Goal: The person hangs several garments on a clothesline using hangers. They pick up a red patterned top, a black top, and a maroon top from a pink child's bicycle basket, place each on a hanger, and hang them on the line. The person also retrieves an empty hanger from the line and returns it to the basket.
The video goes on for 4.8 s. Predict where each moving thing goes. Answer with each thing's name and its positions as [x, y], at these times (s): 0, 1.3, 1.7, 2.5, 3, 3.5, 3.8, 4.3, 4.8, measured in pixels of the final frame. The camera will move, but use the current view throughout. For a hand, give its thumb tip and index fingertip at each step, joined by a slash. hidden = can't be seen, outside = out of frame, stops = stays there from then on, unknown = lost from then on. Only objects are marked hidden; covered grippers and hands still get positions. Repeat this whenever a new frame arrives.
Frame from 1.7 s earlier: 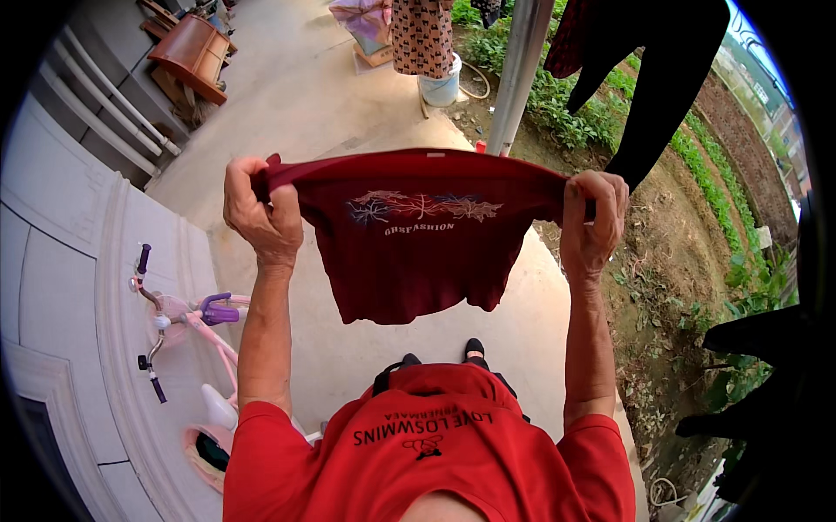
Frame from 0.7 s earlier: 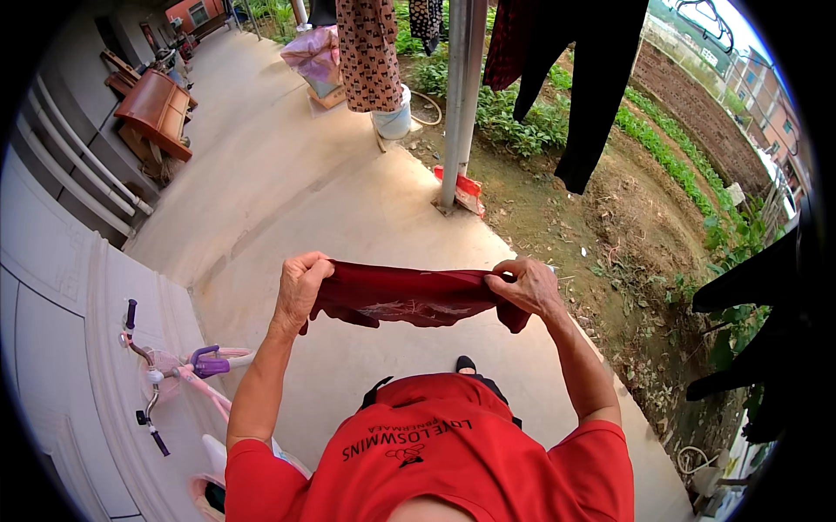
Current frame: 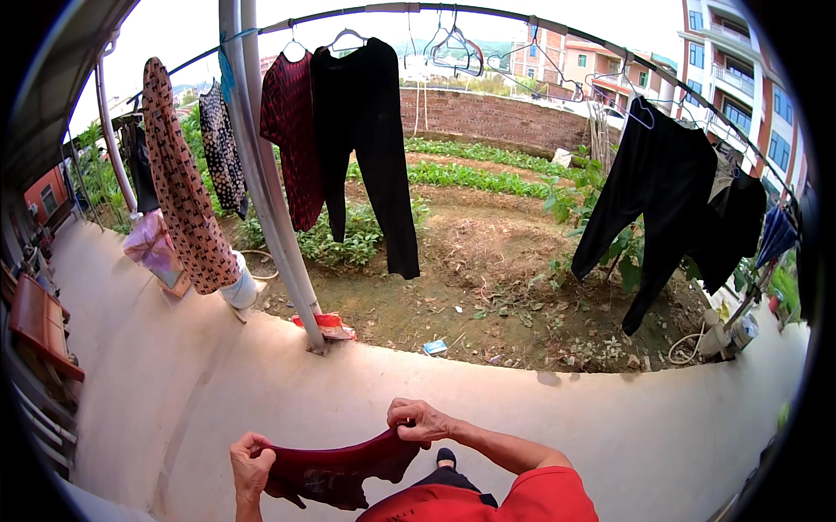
maroon T-shirt with leaf print: [337, 472] [432, 327] [360, 321] [366, 288] [360, 287] [338, 300] [344, 298] [342, 264] [338, 236]
purple wire hanger: [410, 50] [410, 50] [410, 50] [407, 39] [410, 35] [425, 63] [457, 188] [413, 191] [335, 235]
left hand: [269, 450]/[274, 450] [385, 318]/[388, 319] [358, 306]/[361, 308] [356, 279]/[359, 281] [356, 277]/[358, 282] [336, 290]/[339, 292] [339, 282]/[342, 284] [335, 236]/[339, 239] [324, 209]/[330, 211]
right hand: [401, 427]/[395, 424] [456, 282]/[451, 280] [449, 109]/[450, 100] [430, 44]/[430, 49] [425, 33]/[426, 38] [454, 68]/[454, 74] [464, 193]/[473, 187] [445, 208]/[433, 200] [355, 241]/[353, 242]

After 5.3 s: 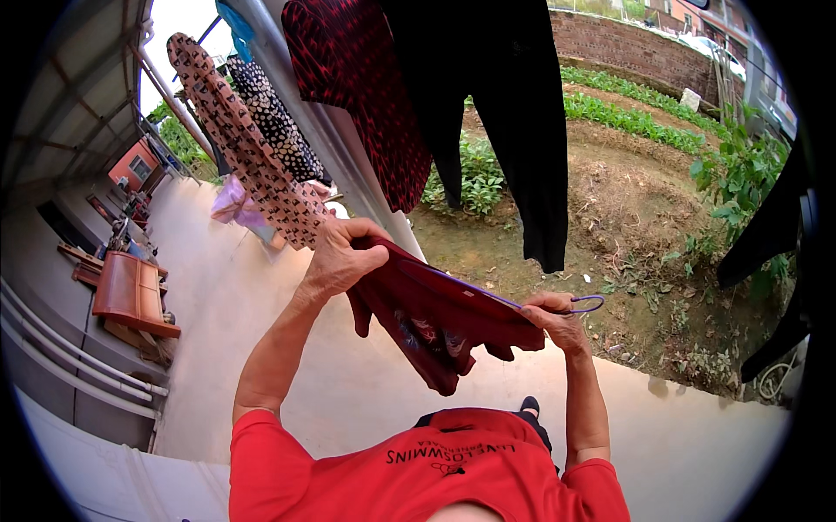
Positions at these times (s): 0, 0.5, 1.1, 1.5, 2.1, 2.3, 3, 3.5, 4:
maroon T-shirt with leaf print: [438, 317] [497, 340] [509, 349] [518, 344] [507, 294] [505, 294] [528, 311] [532, 276] [530, 377]
purple wire hanger: [477, 290] [497, 306] [481, 306] [492, 299] [451, 237] [448, 236] [518, 235] [562, 200] [541, 326]
left hand: [382, 251]/[390, 247] [437, 304]/[431, 290] [442, 312]/[447, 297] [458, 301]/[458, 287] [395, 249]/[391, 236] [389, 250]/[386, 238] [414, 265]/[412, 252] [443, 210]/[438, 199] [459, 287]/[463, 284]
right hand: [524, 311]/[522, 313] [520, 309]/[521, 310] [498, 304]/[506, 306] [480, 303]/[493, 290] [646, 308]/[643, 302] [661, 320]/[662, 314] [589, 241]/[594, 233] [617, 207]/[618, 192] [591, 370]/[588, 365]

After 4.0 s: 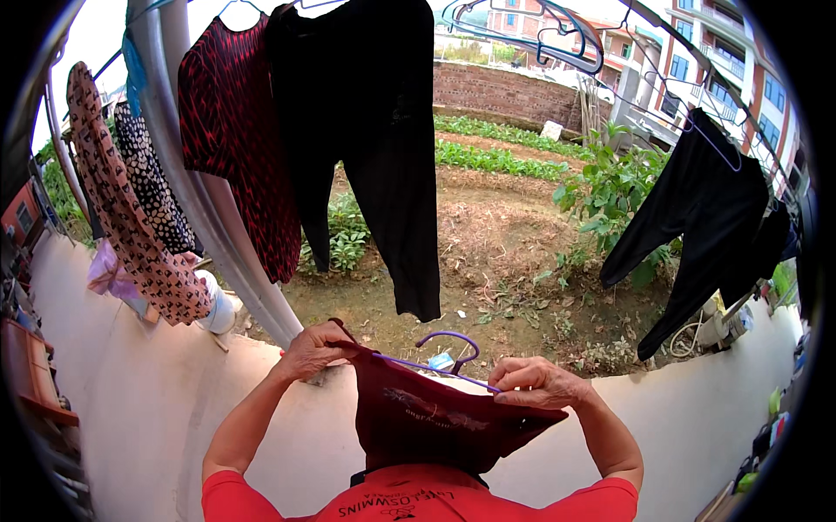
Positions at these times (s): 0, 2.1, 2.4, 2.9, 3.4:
maroon T-shirt with leaf print: [438, 418] [697, 176] [677, 158] [678, 174] [670, 205]
purple wire hanger: [441, 375] [711, 111] [701, 96] [693, 97] hidden
left hand: [352, 353]/[356, 350] [503, 291]/[502, 290] [496, 298]/[495, 297] [492, 331]/[489, 329] [466, 482]/[462, 477]
right hand: [501, 400]/[497, 397] [717, 104]/[706, 107] [700, 81]/[689, 85] [720, 101]/[709, 100] unknown

